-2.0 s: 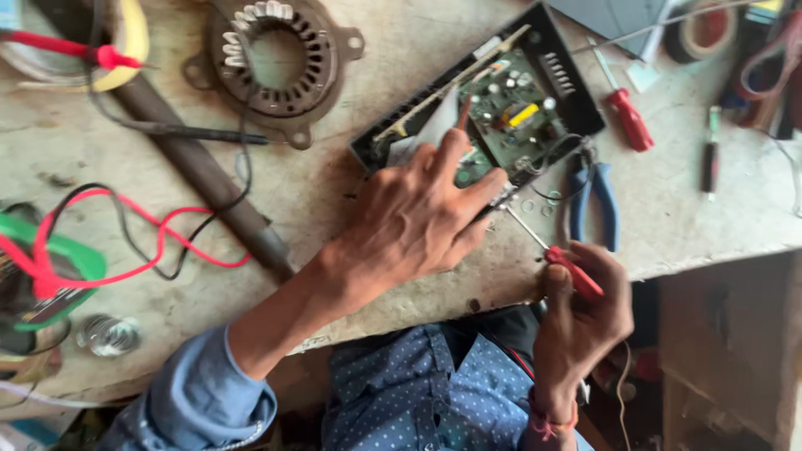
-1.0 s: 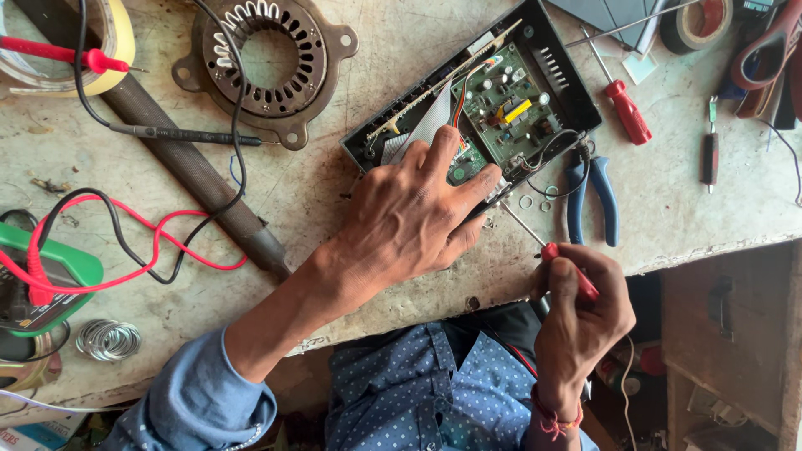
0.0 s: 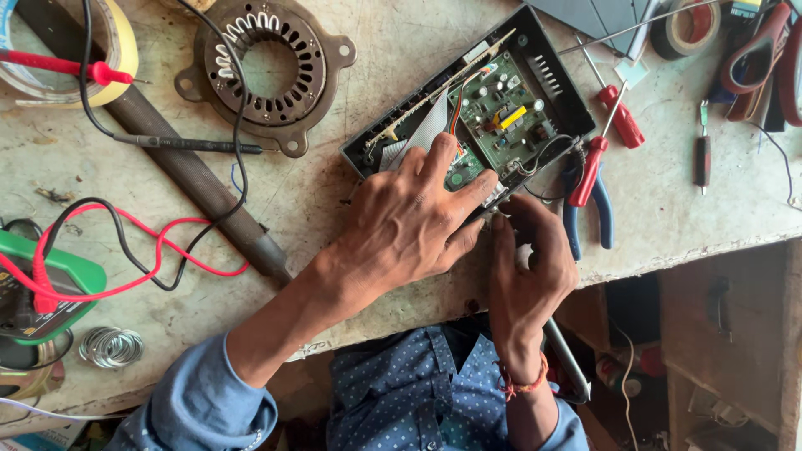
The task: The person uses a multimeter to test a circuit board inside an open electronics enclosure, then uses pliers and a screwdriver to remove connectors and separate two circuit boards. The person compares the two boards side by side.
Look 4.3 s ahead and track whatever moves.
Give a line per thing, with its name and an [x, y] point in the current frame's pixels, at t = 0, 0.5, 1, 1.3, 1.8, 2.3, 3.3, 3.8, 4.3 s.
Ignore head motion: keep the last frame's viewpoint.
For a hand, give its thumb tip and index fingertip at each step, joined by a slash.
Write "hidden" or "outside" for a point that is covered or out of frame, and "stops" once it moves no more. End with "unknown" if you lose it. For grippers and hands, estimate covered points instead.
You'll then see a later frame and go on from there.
open black electronics enclosure: [470, 120] [468, 121] [469, 120] [469, 122] [463, 128] [479, 133] [488, 134] [493, 132] [505, 133]
left hand: [481, 225]/[487, 171] [481, 223]/[485, 167] [477, 226]/[482, 170] [476, 197]/[473, 156] [417, 174]/[448, 130] [437, 172]/[435, 126] [441, 145]/[440, 138] [461, 164]/[453, 149] [471, 171]/[453, 156]
right hand: [503, 217]/[519, 200] [501, 210]/[518, 197] [511, 218]/[524, 212] [517, 215]/[533, 203] [481, 215]/[505, 181] [483, 216]/[508, 189] [495, 216]/[524, 185] [439, 227]/[545, 156] [419, 217]/[542, 140]

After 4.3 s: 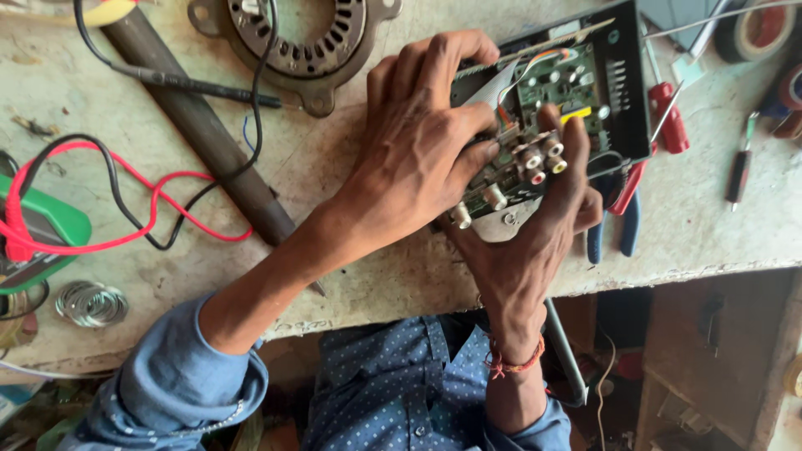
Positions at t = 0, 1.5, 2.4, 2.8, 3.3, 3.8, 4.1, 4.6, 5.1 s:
open black electronics enclosure: [539, 123] [515, 119] [513, 115] [516, 113] [512, 106] stops
green circuit board with RCA jacks: [504, 175] [516, 189] [522, 187] [520, 191] [514, 190] [506, 194] [505, 195] [505, 193] [512, 190]
left hand: [495, 158]/[479, 141] [430, 147]/[490, 144] [468, 152]/[491, 133] [499, 171]/[481, 142] [497, 157]/[481, 143] [466, 144]/[470, 138] [479, 146]/[467, 143] [489, 147]/[469, 139] [494, 163]/[458, 156]
right hand: [433, 202]/[583, 135] [447, 223]/[599, 142] [449, 212]/[594, 149] [445, 216]/[584, 149] [439, 219]/[549, 143] [442, 230]/[524, 145] [432, 231]/[535, 146] [431, 230]/[535, 147] [438, 238]/[540, 139]

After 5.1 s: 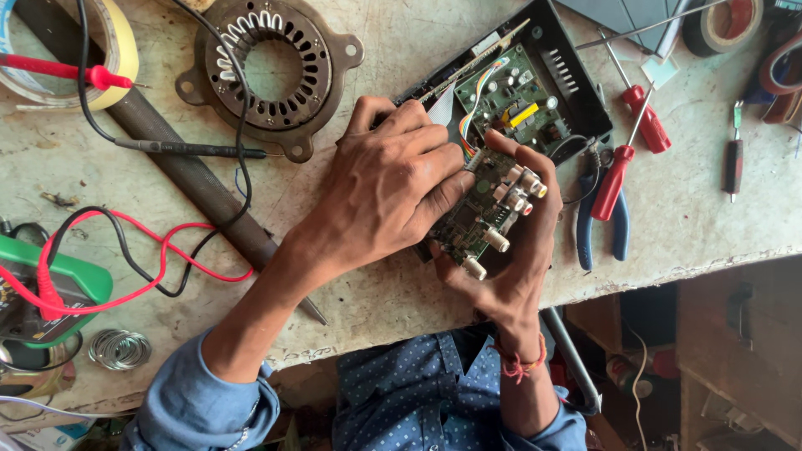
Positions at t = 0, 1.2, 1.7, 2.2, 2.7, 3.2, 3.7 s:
left hand: [479, 180]/[446, 175] [449, 164]/[441, 172] [464, 170]/[465, 132] [461, 148]/[461, 135] [468, 146]/[459, 135] [457, 145]/[460, 139] [452, 140]/[459, 141]
right hand: [433, 256]/[522, 152] [456, 259]/[546, 139] [434, 262]/[512, 151] [433, 247]/[515, 155] [427, 241]/[512, 147] [428, 240]/[513, 148] [425, 236]/[520, 148]

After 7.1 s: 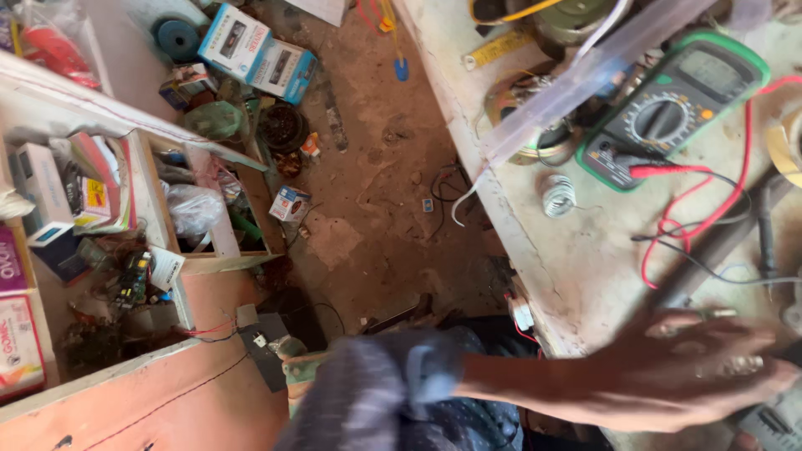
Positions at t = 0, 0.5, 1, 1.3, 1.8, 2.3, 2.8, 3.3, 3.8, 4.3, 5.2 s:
green circuit board with RCA jacks: hidden hidden hidden hidden hidden hidden hidden [559, 287] [542, 240] [548, 245] [583, 320]
green circuit board with RCA jacks: hidden hidden hidden hidden hidden hidden [229, 223] [558, 281] hidden hidden hidden
left hand: [695, 394]/[746, 364] [331, 294]/[331, 264] [304, 254]/[301, 225] [289, 258]/[285, 228] [278, 242]/[270, 214] [277, 237]/[261, 212] [274, 220]/[238, 201] [533, 295]/[574, 302] [513, 215]/[517, 180] [517, 215]/[522, 183] [518, 218]/[522, 187]

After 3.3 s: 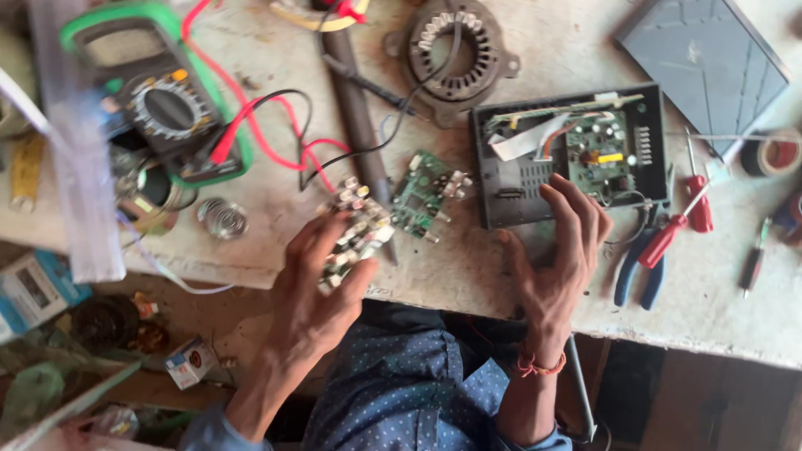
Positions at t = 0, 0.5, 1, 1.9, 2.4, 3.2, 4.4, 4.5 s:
green circuit board with RCA jacks: [358, 238] [310, 222] [319, 219] [396, 241] [399, 242] [380, 242] [402, 240] [402, 241]
green circuit board with RCA jacks: hidden [266, 205] [278, 204] [286, 211] [290, 212] [313, 220] [298, 220] [298, 220]
green circuit board with RCA jacks: [348, 238] hidden hidden hidden hidden [293, 226] [249, 224] [246, 223]
left hand: [355, 260]/[364, 246] [264, 236]/[238, 208] [270, 230]/[251, 200] [273, 232]/[251, 205] [274, 233]/[254, 206] [310, 254]/[318, 228] [283, 259]/[280, 235] [288, 259]/[282, 236]
right hand: [499, 229]/[547, 188] [504, 228]/[555, 190] [350, 258]/[357, 211] [426, 244]/[396, 263] [430, 246]/[400, 263] [398, 265]/[412, 235] [416, 265]/[433, 246] [416, 265]/[433, 246]

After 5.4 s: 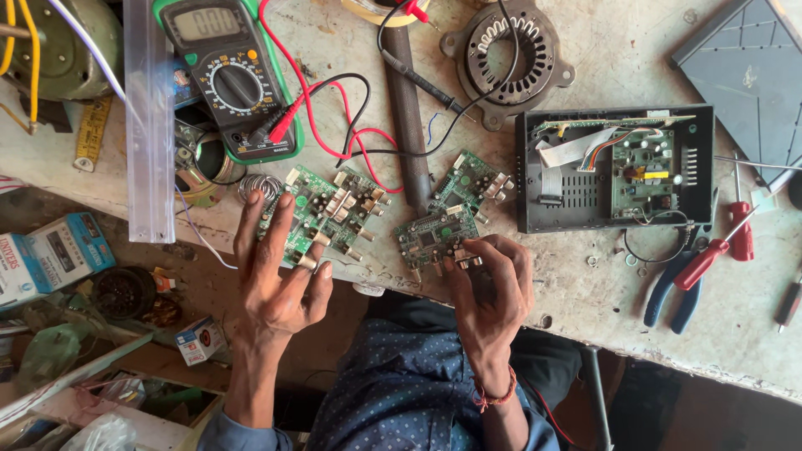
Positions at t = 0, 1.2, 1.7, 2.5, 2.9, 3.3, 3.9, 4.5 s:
green circuit board with RCA jacks: [439, 238] [390, 240] [387, 241] [391, 250] [391, 251] [374, 244] stops
green circuit board with RCA jacks: [301, 218] [328, 217] [340, 213] [356, 222] [361, 223] [378, 227] [498, 259] [513, 261]
left hand: [326, 258]/[312, 250] [312, 288]/[317, 240] [320, 263]/[278, 211] [332, 271]/[289, 213] [336, 272]/[295, 214] [349, 271]/[311, 205] [471, 313]/[498, 281] [463, 245]/[450, 183]
right hand: [449, 263]/[472, 243] [408, 261]/[429, 239] [398, 261]/[416, 235] [395, 261]/[413, 233] [394, 264]/[411, 231] [410, 267]/[440, 231] [533, 288]/[543, 237] [536, 275]/[569, 248]

